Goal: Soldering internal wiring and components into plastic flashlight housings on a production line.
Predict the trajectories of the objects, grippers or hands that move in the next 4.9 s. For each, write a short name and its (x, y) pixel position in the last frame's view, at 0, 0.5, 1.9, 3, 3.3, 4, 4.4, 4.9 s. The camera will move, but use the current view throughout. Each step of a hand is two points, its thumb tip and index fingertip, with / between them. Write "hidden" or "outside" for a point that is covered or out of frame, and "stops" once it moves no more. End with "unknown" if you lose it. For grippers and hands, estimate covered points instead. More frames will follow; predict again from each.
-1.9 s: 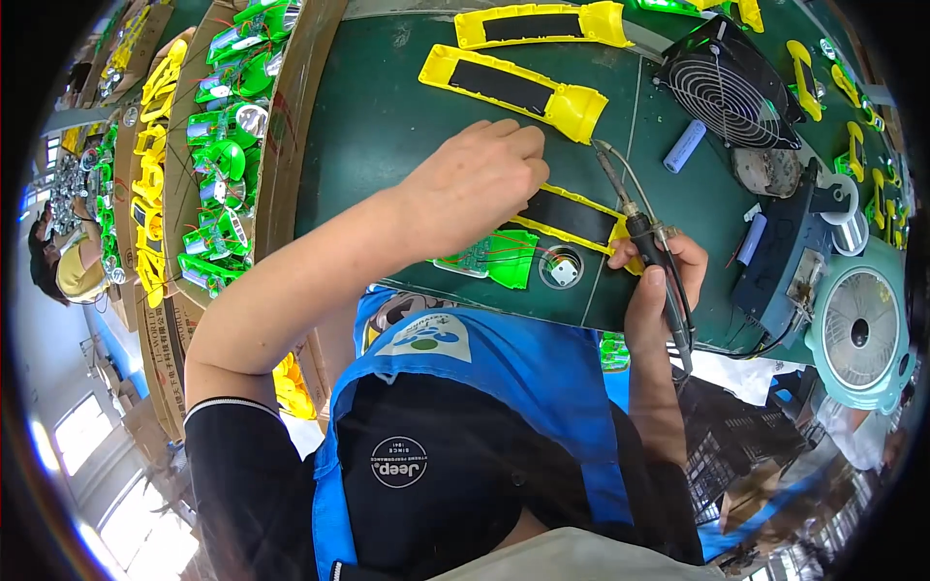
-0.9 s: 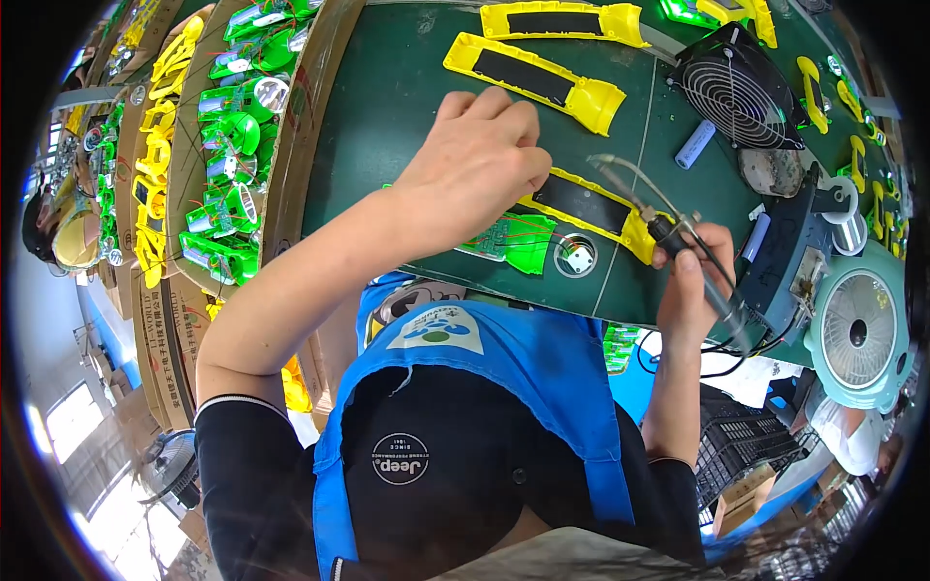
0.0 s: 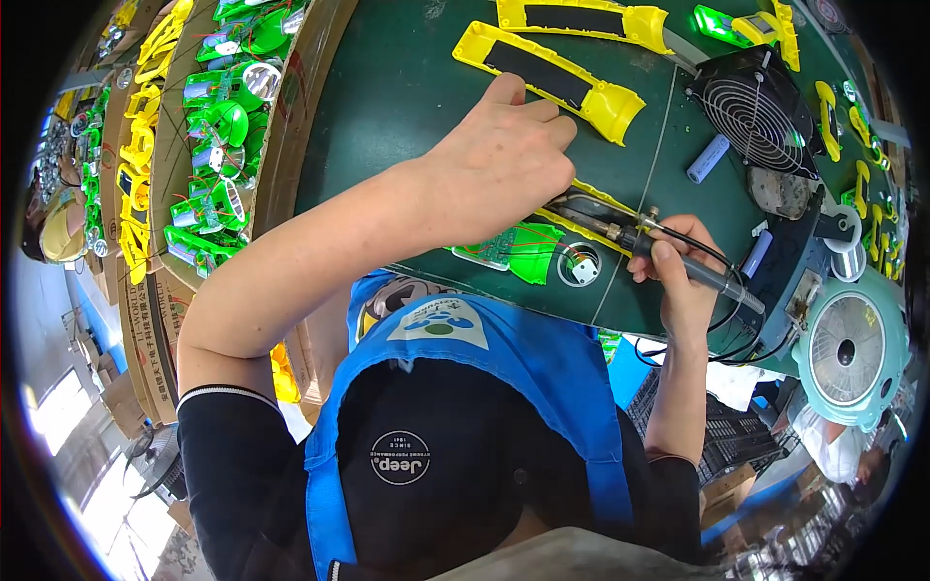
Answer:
soldering iron with solder feed tube: (657, 251) (679, 256) (681, 266) (654, 256) (654, 257) (668, 267) (658, 251) (676, 248)
left hand: (524, 175)/(526, 176) (537, 191)/(538, 184) (520, 169)/(528, 141) (532, 176)/(525, 172) (532, 178)/(527, 172) (534, 177)/(528, 172) (519, 174)/(514, 168) (529, 177)/(536, 161)
right hand: (657, 238)/(655, 230) (688, 265)/(686, 249) (690, 278)/(693, 255) (646, 244)/(649, 237) (645, 249)/(648, 239) (676, 273)/(676, 254) (671, 265)/(674, 242) (682, 255)/(687, 232)

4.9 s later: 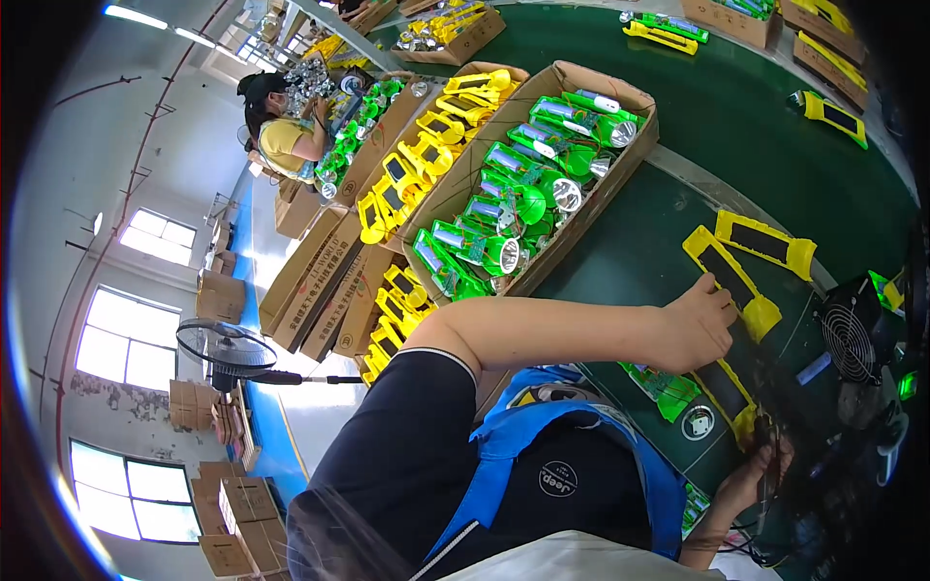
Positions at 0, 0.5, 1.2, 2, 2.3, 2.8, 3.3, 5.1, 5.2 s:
soldering iron with solder feed tube: (766, 443) (769, 444) (764, 403) (771, 439) (770, 439) (766, 437) (756, 439) (734, 475) (737, 476)
yellow flashlight shell with black panel: (725, 395) (723, 384) (712, 377) (705, 374) (705, 374) (705, 374) (712, 380) (706, 375) (706, 375)
green flashlight shell with circuit and reflector: (661, 388) (661, 388) (686, 403) stops
left hand: (694, 351)/(702, 342) (694, 329)/(703, 325) (713, 396)/(720, 393) (705, 382)/(702, 380) (705, 381)/(701, 380) (706, 381)/(702, 381) (693, 373)/(711, 343) (670, 408)/(670, 407) (671, 408)/(671, 408)
right hand: (768, 447)/(779, 434) (771, 457)/(783, 442) (771, 414)/(776, 396) (770, 429)/(773, 424) (767, 432)/(772, 426) (757, 448)/(779, 431) (748, 445)/(768, 430) (736, 468)/(742, 459) (744, 475)/(748, 464)

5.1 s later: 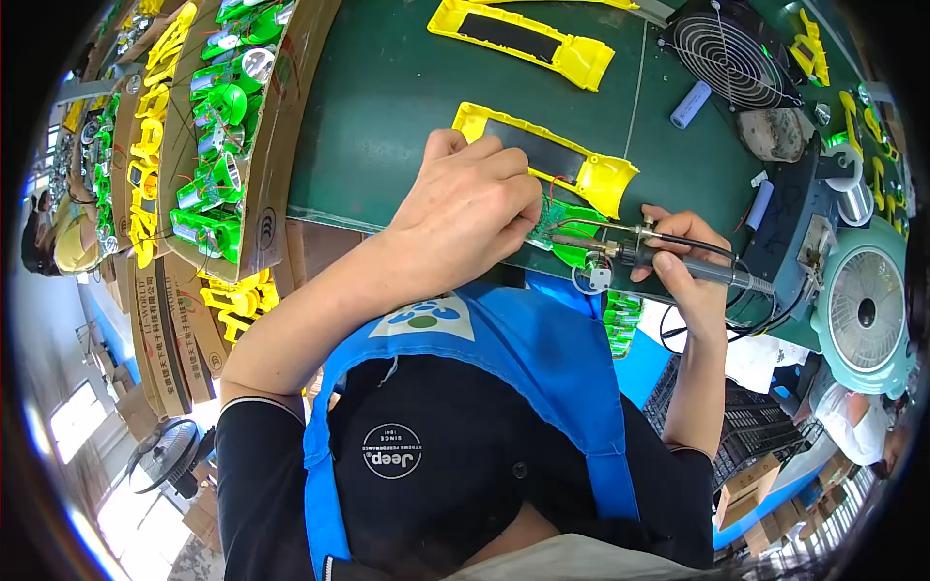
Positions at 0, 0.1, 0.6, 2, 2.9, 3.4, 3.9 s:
soldering iron with solder feed tube: (657, 259) (662, 259) (708, 217) (666, 170) (642, 124) (730, 188) (656, 233)
yellow flashlight shell with black panel: (541, 155) (541, 155) (557, 154) outside stops
yellow flashlight shell with black panel: (519, 39) (519, 39) (519, 39) (561, 121) (538, 85) (544, 77) (544, 77)
green flashlight shell with circuit and reflector: (209, 186) (209, 186) (209, 186) hidden (164, 163) (510, 148) (527, 152)
left hand: (518, 217)/(517, 217) (519, 217)/(517, 217) (522, 165)/(523, 142) outside (161, 189)/(154, 155) (466, 140)/(487, 99) (513, 130)/(520, 110)
right hand: (655, 251)/(656, 236) (670, 255)/(667, 238) (715, 233)/(712, 200) (649, 169)/(665, 143) (620, 114)/(634, 86) (721, 204)/(737, 180) (666, 232)/(665, 216)

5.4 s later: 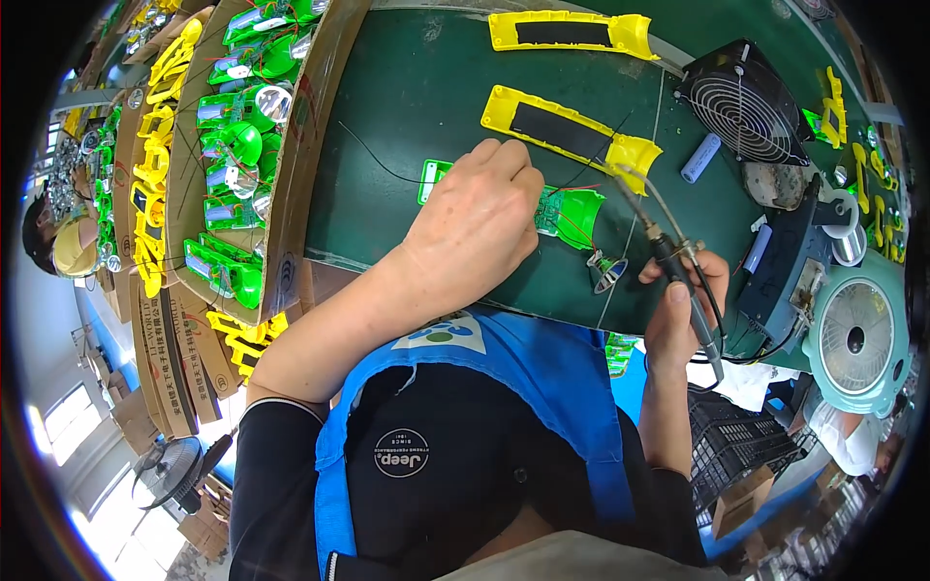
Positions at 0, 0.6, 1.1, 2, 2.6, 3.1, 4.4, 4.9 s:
soldering iron with solder feed tube: (671, 266) (689, 199) (641, 182) (663, 224) (680, 235) (685, 243) (689, 256) (688, 262)
yellow flashlight shell with black panel: (570, 137) (569, 135) (589, 148) (585, 187) (585, 187) (596, 193) (559, 199) (559, 199)
left hand: (515, 212)/(520, 203) (513, 213)/(516, 206) (569, 170)/(566, 164) (532, 162)/(530, 163) (534, 161)/(529, 163) (531, 156)/(527, 158) (568, 213)/(568, 209) (568, 212)/(565, 210)
right hand: (677, 284)/(688, 256) (683, 210)/(701, 187) (619, 181)/(639, 160) (658, 211)/(654, 206) (686, 229)/(680, 218) (694, 245)/(693, 228) (700, 244)/(689, 236) (683, 251)/(678, 243)

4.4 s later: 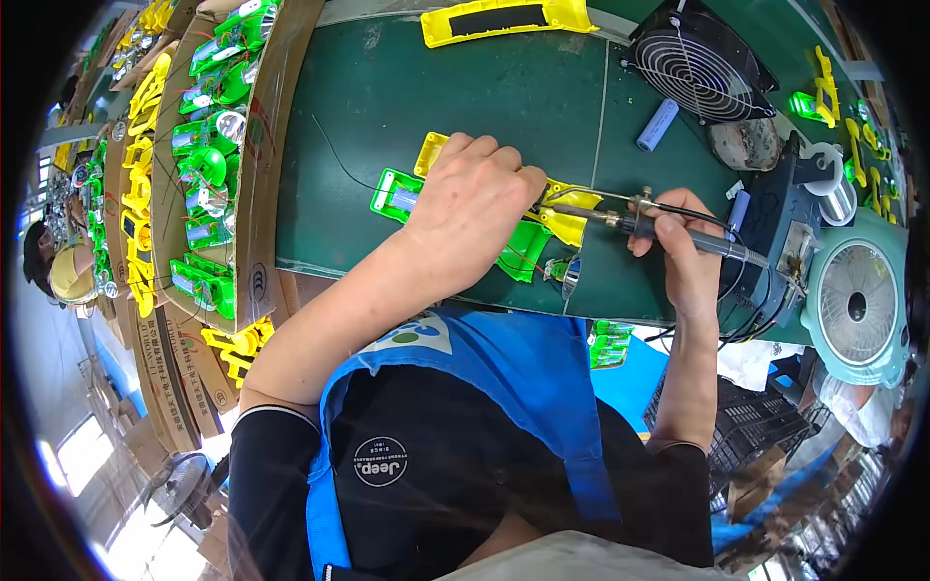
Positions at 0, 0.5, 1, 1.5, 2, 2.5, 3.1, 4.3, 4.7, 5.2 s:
soldering iron with solder feed tube: (654, 229) (652, 235) (611, 227) (624, 225) (649, 232) (619, 250) (611, 260) (627, 264) (640, 264) (662, 236)
left hand: (518, 198)/(517, 194) (518, 197)/(514, 195) (519, 197)/(514, 197) (518, 199)/(515, 193) (414, 215)/(438, 195) (463, 236)/(465, 236) (464, 237)/(461, 237) (460, 235)/(459, 235) (466, 238)/(464, 238) (436, 151)/(446, 129)
right hand: (663, 214)/(653, 209) (644, 224)/(641, 217) (598, 244)/(623, 213) (630, 231)/(636, 205) (660, 243)/(656, 211) (620, 243)/(612, 230) (604, 251)/(604, 237) (632, 264)/(626, 241) (662, 271)/(647, 243) (687, 250)/(670, 222)

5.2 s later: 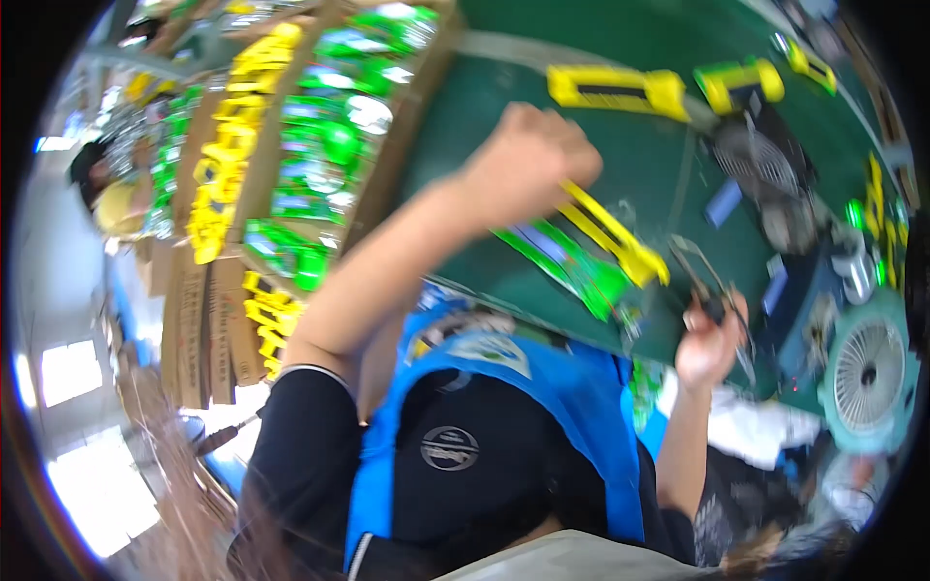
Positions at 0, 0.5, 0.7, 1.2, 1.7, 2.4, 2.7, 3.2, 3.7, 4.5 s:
soldering iron with solder feed tube: (715, 305) (727, 309) (711, 306) (716, 306) (660, 236) (747, 276) (716, 338) (663, 398) (656, 326) (651, 328)
yellow flashlight shell with black panel: (603, 225) (600, 147) outside outside outside outside hidden hidden hidden hidden
green flashlight shell with circuit and reflector: (564, 264) (616, 185) (605, 17) (597, 20) (597, 20) (597, 20) hidden hidden hidden hidden
yellow flashlight shell with black panel: (618, 90) (618, 90) (618, 90) (629, 128) (586, 219) (611, 174) stops
green flashlight shell with circuit and reflector: (288, 251) (288, 251) (288, 251) (288, 251) (290, 253) (511, 244) (575, 247) stops
left hand: (557, 194)/(571, 178) (542, 190)/(549, 148) (557, 43)/(544, 8) (599, 150)/(612, 105) (260, 224)/(267, 208) (430, 245)/(458, 204) (517, 255)/(554, 211) (579, 224)/(587, 204) (569, 254)/(570, 250) (570, 248)/(570, 244)
right hand: (734, 319)/(723, 294) (742, 333)/(733, 302) (732, 317)/(720, 297) (734, 319)/(721, 299) (657, 244)/(671, 218) (758, 316)/(762, 276) (727, 359)/(727, 333) (690, 411)/(690, 383) (660, 331)/(669, 325) (650, 330)/(665, 324)

